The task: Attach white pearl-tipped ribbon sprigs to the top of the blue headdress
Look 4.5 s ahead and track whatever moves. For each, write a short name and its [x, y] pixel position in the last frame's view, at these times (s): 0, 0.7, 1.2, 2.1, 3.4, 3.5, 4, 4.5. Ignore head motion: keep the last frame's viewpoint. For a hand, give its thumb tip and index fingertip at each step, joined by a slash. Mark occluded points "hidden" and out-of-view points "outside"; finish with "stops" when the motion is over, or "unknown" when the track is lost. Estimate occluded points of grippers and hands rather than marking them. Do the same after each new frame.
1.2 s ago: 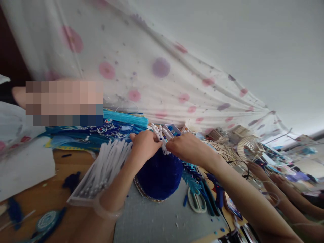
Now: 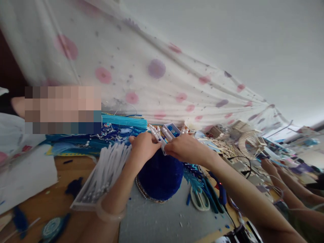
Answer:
small white stick: hidden hidden [220, 183] [216, 181] [213, 189] [209, 190] [170, 206] [159, 222]
left hand: [160, 142]/[159, 145] [157, 144]/[155, 141] [159, 144]/[154, 147] [162, 152]/[156, 151] [165, 162]/[162, 152] [162, 164]/[161, 159] unknown
right hand: [169, 150]/[170, 154] [225, 178]/[213, 178] [234, 185]/[219, 185] [225, 183]/[217, 184] [222, 190]/[216, 195] [217, 191]/[211, 195] [175, 203]/[174, 214] [161, 212]/[161, 227]

